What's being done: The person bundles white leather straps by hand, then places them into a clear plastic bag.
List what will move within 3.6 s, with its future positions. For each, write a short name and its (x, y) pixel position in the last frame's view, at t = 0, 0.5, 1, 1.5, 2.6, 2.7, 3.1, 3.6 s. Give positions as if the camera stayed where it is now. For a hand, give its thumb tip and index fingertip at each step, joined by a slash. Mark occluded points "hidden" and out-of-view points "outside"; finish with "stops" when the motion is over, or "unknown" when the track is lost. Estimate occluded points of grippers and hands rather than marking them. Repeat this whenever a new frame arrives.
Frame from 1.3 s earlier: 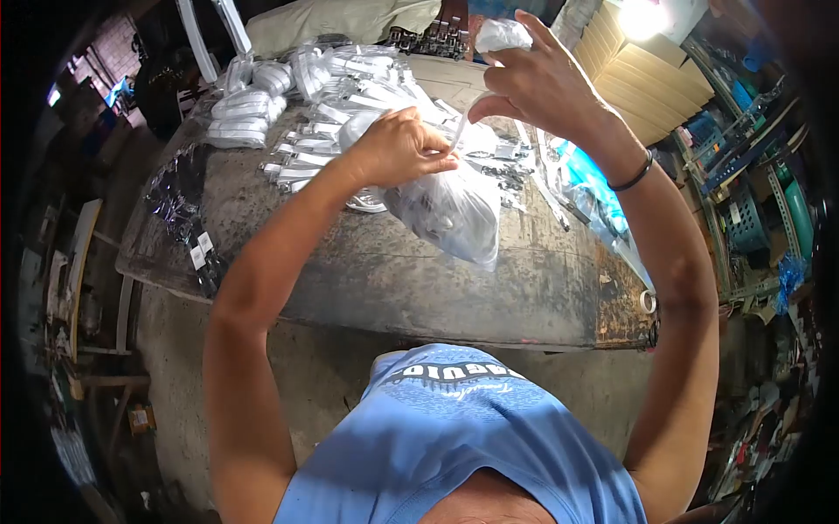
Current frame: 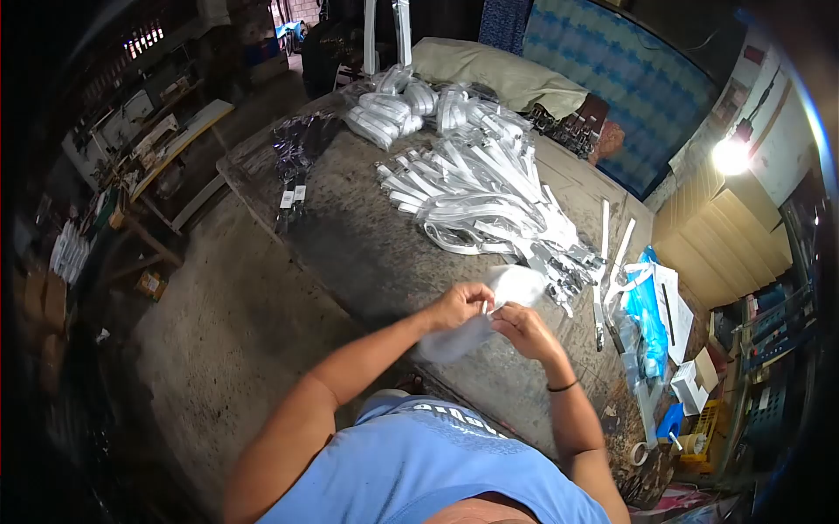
clear plastic bag of white straps: (465, 334) (467, 362) (466, 365) (503, 345) (448, 155) (400, 131) (354, 141) (393, 103)
left hand: (490, 307)/(495, 305) (485, 330)/(484, 329) (482, 332)/(479, 329) (509, 322)/(511, 327) (424, 198)/(418, 184) (374, 160)/(374, 147) (351, 124)/(353, 116) (363, 186)/(363, 178)
right hand: (498, 323)/(496, 321) (492, 326)/(488, 328) (485, 340)/(486, 328) (518, 334)/(526, 326) (408, 224)/(458, 163) (368, 173)/(415, 129) (332, 171)/(378, 162) (412, 107)/(413, 104)

